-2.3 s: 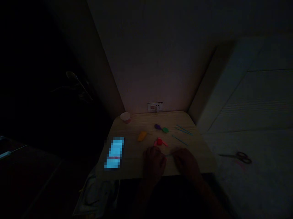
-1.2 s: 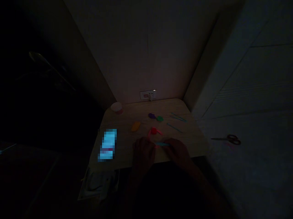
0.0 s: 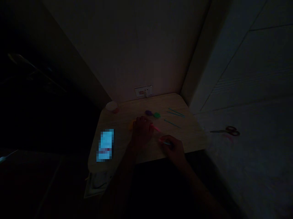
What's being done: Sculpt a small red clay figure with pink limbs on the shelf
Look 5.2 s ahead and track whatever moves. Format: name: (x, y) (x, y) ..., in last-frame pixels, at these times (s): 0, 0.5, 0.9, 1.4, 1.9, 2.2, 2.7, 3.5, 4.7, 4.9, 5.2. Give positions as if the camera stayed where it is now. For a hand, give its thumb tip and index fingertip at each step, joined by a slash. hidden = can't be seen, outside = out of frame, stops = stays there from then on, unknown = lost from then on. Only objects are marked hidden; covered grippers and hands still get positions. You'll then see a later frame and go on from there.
teal sculpting knife: (166, 143) (166, 142) (168, 141) (165, 143) (170, 137) (170, 136) (170, 136) (180, 135) stops
small pink clay strip: hidden hidden (148, 124) (149, 128) (151, 127) hidden hidden hidden hidden hidden (150, 139)
left hand: (152, 127)/(152, 125) (153, 129)/(154, 120) (157, 128)/(151, 119) (159, 132)/(154, 122) (161, 131)/(155, 122) (161, 132)/(155, 123) (161, 133)/(156, 125) (159, 130)/(157, 121) (149, 144)/(148, 144) (150, 141)/(148, 141) (150, 139)/(152, 139)
right hand: (160, 142)/(160, 141) (160, 140)/(161, 142) (162, 138)/(161, 138) (161, 139)/(160, 137) (163, 134)/(163, 138) (163, 134)/(162, 138) (162, 134)/(161, 136) (175, 132)/(172, 135) (172, 133)/(171, 138) stops

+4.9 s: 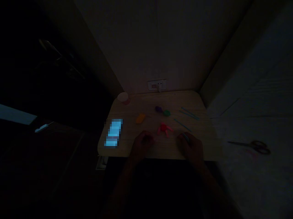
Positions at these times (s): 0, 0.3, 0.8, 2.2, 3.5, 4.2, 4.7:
teal sculpting knife: (186, 137) (187, 138) (187, 137) (185, 139) hidden (163, 144) (162, 144)
small pink clay strip: hidden (154, 136) (147, 140) (148, 137) (151, 140) (153, 144) (153, 145)
left hand: (155, 138)/(152, 138) (155, 136)/(157, 137) (150, 139)/(148, 141) (150, 137)/(149, 137) (154, 141)/(151, 140) (155, 145)/(155, 144) (156, 147)/(152, 147)
right hand: (180, 136)/(178, 140) (180, 135)/(177, 140) (179, 135)/(178, 138) (177, 136)/(176, 139) (166, 146)/(165, 146) (155, 143)/(156, 147) (154, 144)/(153, 146)

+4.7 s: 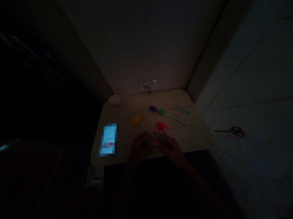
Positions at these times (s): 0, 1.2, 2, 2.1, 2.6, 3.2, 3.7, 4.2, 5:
left hand: (158, 144)/(153, 146) (157, 143)/(155, 142) (152, 138)/(153, 143) (152, 139)/(152, 145) (153, 139)/(154, 141) (157, 143)/(155, 142) stops

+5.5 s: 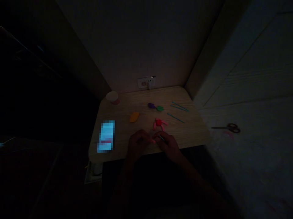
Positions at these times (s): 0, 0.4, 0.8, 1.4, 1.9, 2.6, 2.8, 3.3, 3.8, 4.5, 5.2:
right hand: (155, 138)/(153, 140) (151, 141)/(151, 142) (155, 138)/(153, 144) (155, 137)/(155, 147) (153, 138)/(153, 144) (154, 137)/(154, 145) (155, 137)/(156, 146) (153, 138)/(153, 142) (154, 138)/(155, 138) (155, 136)/(158, 145) (155, 136)/(159, 145)

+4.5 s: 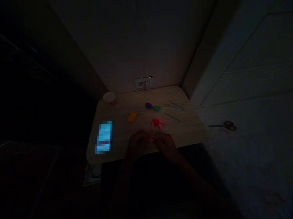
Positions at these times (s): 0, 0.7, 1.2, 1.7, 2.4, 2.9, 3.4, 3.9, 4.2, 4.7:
teal sculpting knife: (159, 138) (160, 136) (160, 136) (156, 140) (167, 139) (161, 140) (158, 141) stops
left hand: (150, 138)/(150, 141) (150, 138)/(149, 142) (150, 137)/(149, 137) (150, 138)/(146, 135) (154, 138)/(156, 136) (149, 138)/(149, 137) stops
right hand: (153, 136)/(156, 145) (153, 136)/(157, 145) (152, 138)/(154, 138) (148, 142)/(149, 143) (167, 140)/(166, 140) (167, 144)/(167, 147) (161, 143)/(161, 147) stops

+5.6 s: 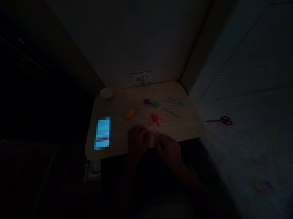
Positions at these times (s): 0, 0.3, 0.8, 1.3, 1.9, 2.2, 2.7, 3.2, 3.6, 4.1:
teal sculpting knife: (156, 138) (156, 137) (156, 136) (156, 133) (162, 132) (157, 140) (159, 141) (161, 144) stops
right hand: (158, 140)/(158, 144) (159, 140)/(159, 144) (158, 140)/(158, 144) (161, 138)/(161, 141) (162, 134)/(161, 131) (158, 139)/(152, 136) (155, 136)/(153, 134) stops

